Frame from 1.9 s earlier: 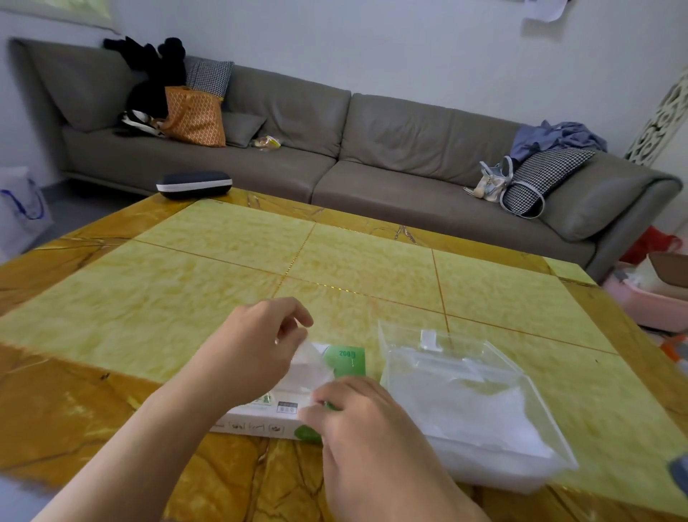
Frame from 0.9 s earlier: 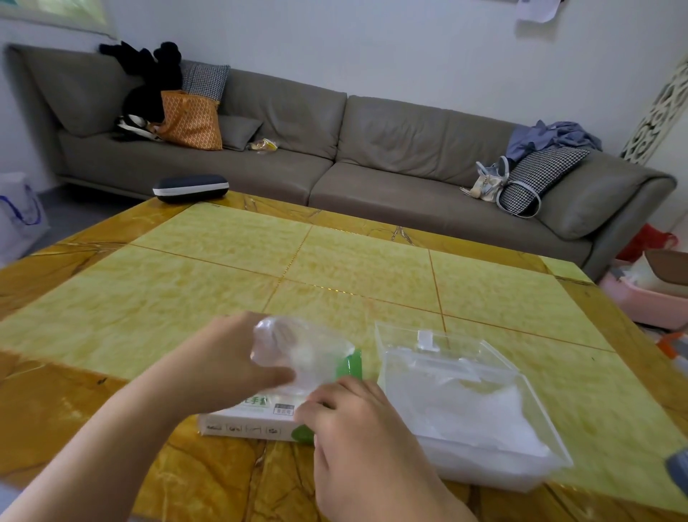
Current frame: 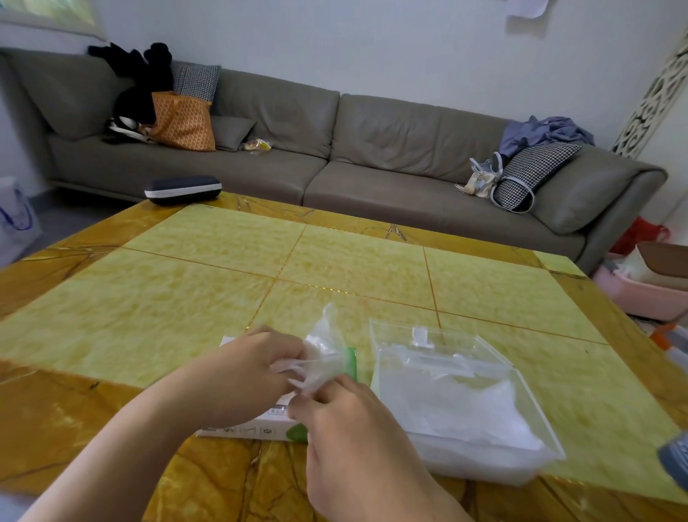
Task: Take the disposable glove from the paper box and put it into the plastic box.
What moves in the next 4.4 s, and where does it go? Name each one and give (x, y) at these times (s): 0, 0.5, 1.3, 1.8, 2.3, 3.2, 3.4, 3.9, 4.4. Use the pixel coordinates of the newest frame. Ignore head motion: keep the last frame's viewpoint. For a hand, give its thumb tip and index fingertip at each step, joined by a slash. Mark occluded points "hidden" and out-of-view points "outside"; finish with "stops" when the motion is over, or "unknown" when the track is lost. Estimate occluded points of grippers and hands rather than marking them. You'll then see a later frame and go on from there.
clear disposable plastic glove: (318, 355) (306, 330) (366, 386) (379, 364) (384, 358) (385, 317) (387, 313) (465, 356) (479, 394)
left hand: (289, 375)/(307, 388) (299, 321)/(300, 344) (347, 334)/(362, 366) (381, 371)/(370, 370) (383, 347)/(376, 369) (358, 316)/(354, 341) (348, 317)/(347, 330) (400, 315)/(428, 313) (439, 379)/(461, 391)
right hand: (316, 424)/(283, 396) (315, 424)/(292, 400) (389, 334)/(387, 341) (418, 322)/(411, 343) (403, 364)/(402, 360) (470, 347)/(462, 290) (474, 360)/(451, 295) (505, 340)/(511, 359) (522, 403)/(515, 414)

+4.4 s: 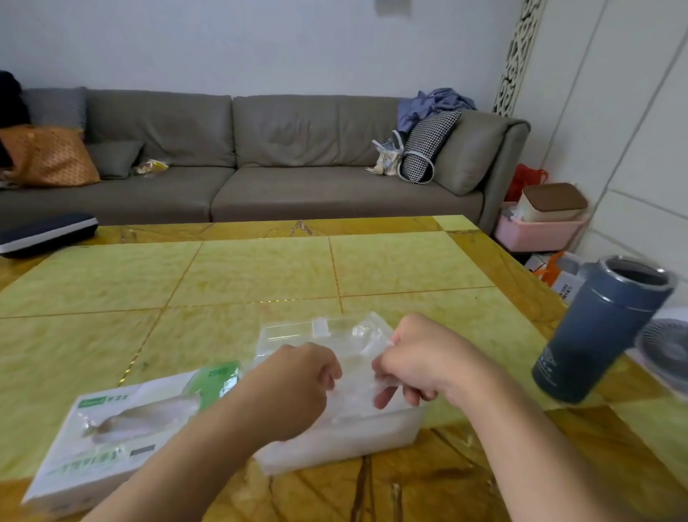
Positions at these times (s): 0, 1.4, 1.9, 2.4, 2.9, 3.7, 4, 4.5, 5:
clear disposable plastic glove: (355, 371) (346, 406) (349, 396) (357, 425) (354, 401) hidden hidden hidden hidden
clear disposable plastic glove: hidden hidden hidden hidden hidden hidden (180, 413) (166, 411) (165, 410)
left hand: (316, 369)/(342, 374) (340, 384)/(355, 396) (325, 413)/(316, 426) (336, 399)/(345, 390) (348, 417)/(325, 397) (132, 414)/(140, 426) (145, 417)/(155, 426) (156, 381)/(170, 384) (165, 379)/(167, 387)
right hand: (389, 369)/(388, 380) (360, 401)/(363, 407) (376, 402)/(376, 395) (361, 401)/(357, 389) (377, 405)/(371, 395) (287, 378)/(251, 370) (199, 510)/(161, 467) (192, 463)/(145, 441) (184, 473)/(143, 453)

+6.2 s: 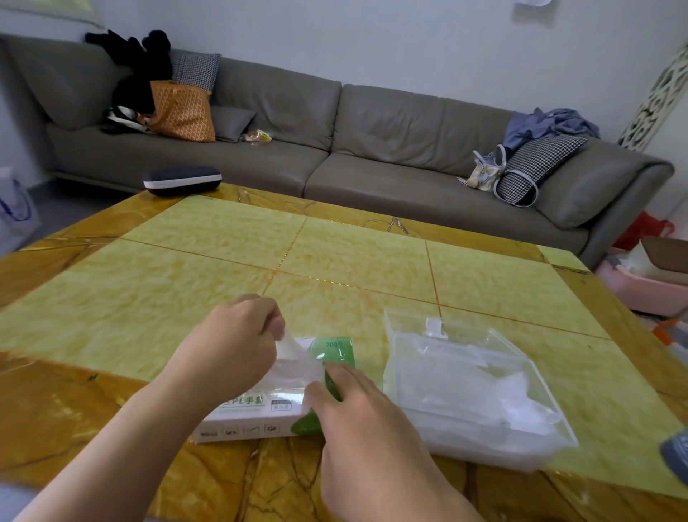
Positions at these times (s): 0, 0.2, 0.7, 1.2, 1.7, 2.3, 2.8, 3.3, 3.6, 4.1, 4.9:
clear disposable plastic glove: (290, 361) (289, 346) (305, 295) (369, 383) (392, 338) (419, 327) (460, 372) (484, 386) (489, 388) (471, 408) (469, 407)
left hand: (273, 317)/(280, 337) (267, 288)/(276, 317) (266, 262)/(281, 290) (356, 285)/(380, 328) (314, 266)/(337, 298) (419, 408)/(429, 415) (469, 335)/(497, 335) (490, 408)/(454, 378) (456, 401)/(465, 376) (452, 397)/(452, 395) (446, 420)/(435, 403)
right hand: (333, 441)/(308, 385) (335, 442)/(309, 386) (347, 382)/(339, 323) (427, 320)/(427, 339) (466, 306)/(456, 326) (500, 293)/(489, 318) (507, 337)/(504, 359) (512, 357)/(533, 381) (524, 361)/(541, 375) (505, 384)/(498, 397) (512, 409)/(494, 401)

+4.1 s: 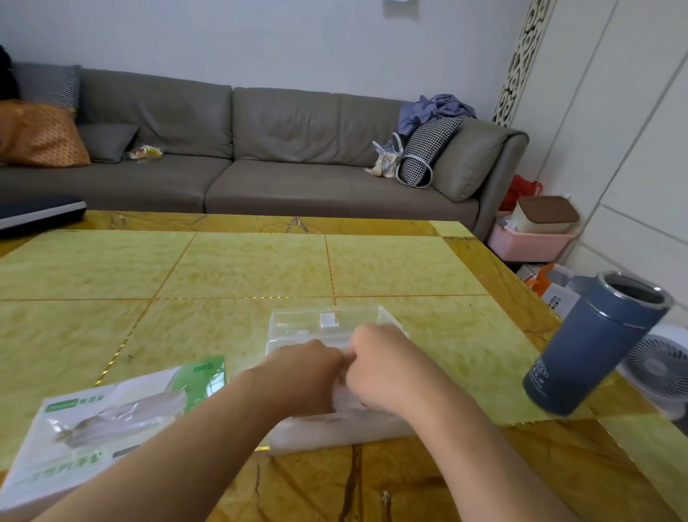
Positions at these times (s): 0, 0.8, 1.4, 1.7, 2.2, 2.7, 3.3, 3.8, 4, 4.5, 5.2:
clear disposable plastic glove: hidden hidden hidden hidden hidden (155, 412) (127, 404) (122, 401) (89, 356) (169, 371) (163, 403)
left hand: (332, 390)/(332, 388) (329, 414)/(322, 399) (292, 417)/(307, 405) (285, 417)/(315, 390) (239, 369)/(276, 374) (143, 412)/(116, 427) (118, 357)/(120, 372) (90, 368)/(111, 379) (65, 320)/(85, 329) (150, 364)/(146, 343) (134, 343)/(138, 309)
right hand: (368, 366)/(361, 380) (387, 385)/(372, 382) (367, 405)/(358, 362) (369, 403)/(361, 365) (369, 372)/(352, 379) (177, 472)/(139, 429) (173, 475)/(138, 429) (178, 474)/(141, 441) (179, 470)/(148, 441) (192, 336)/(201, 349) (200, 343)/(209, 352)

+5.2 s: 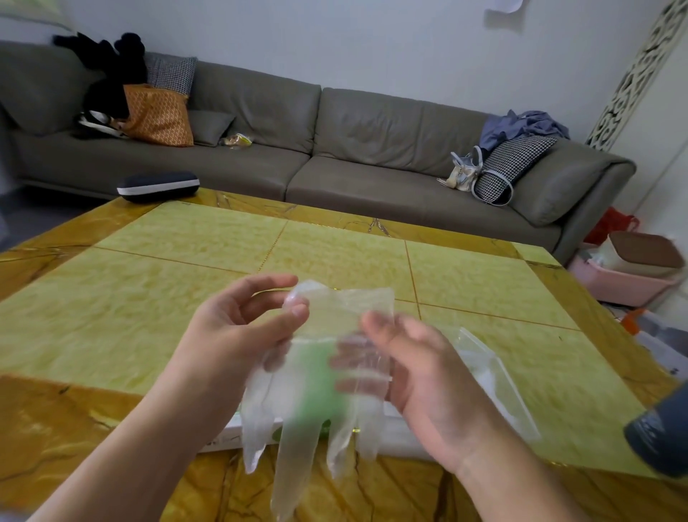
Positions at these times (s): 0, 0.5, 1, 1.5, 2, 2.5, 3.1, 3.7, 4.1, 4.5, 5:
clear disposable plastic glove: (319, 371) (353, 364) (371, 355) (435, 368) (450, 394) (469, 405) (431, 401) (440, 431) (446, 419) hidden hidden
left hand: (305, 314)/(300, 285) (302, 317)/(310, 331) (339, 313)/(325, 311) (514, 439)/(489, 382) (448, 412)/(426, 390) (447, 404)/(442, 389) (411, 405)/(405, 401) (420, 390)/(424, 403) (420, 397)/(435, 390) (418, 374)/(429, 375) (251, 376)/(240, 390)
right hand: (359, 325)/(351, 334) (381, 331)/(380, 327) (426, 313)/(429, 307) (493, 361)/(474, 366) (505, 386)/(472, 394) (508, 372)/(474, 375) (454, 429)/(444, 416) (451, 429)/(447, 376) (472, 403)/(443, 400) (470, 391)/(441, 385) (319, 429)/(278, 389)

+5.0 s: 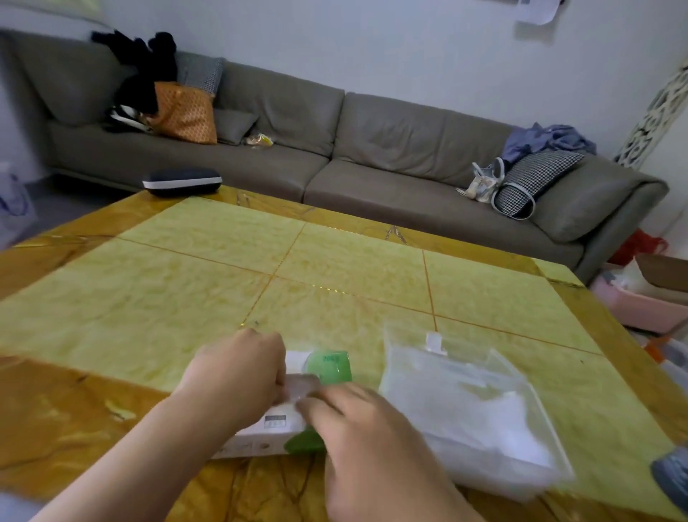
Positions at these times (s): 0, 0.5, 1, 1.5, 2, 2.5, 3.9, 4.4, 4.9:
clear disposable plastic glove: hidden (292, 386) (298, 391) (275, 370) (271, 329) (359, 408) (478, 401) (486, 421) (468, 434)
left hand: (265, 379)/(254, 392) (293, 356)/(284, 370) (302, 378)/(296, 384) (268, 317)/(273, 330) (243, 252)/(266, 277) (371, 314)/(378, 369) (456, 391)/(466, 395) (451, 435)/(449, 415) (451, 429)/(448, 419)
right hand: (334, 440)/(293, 395) (315, 456)/(276, 410) (320, 462)/(303, 390) (323, 456)/(302, 393) (327, 430)/(299, 375) (409, 348)/(408, 358) (520, 394)/(517, 409) (552, 405)/(549, 402) (500, 403)/(493, 405)

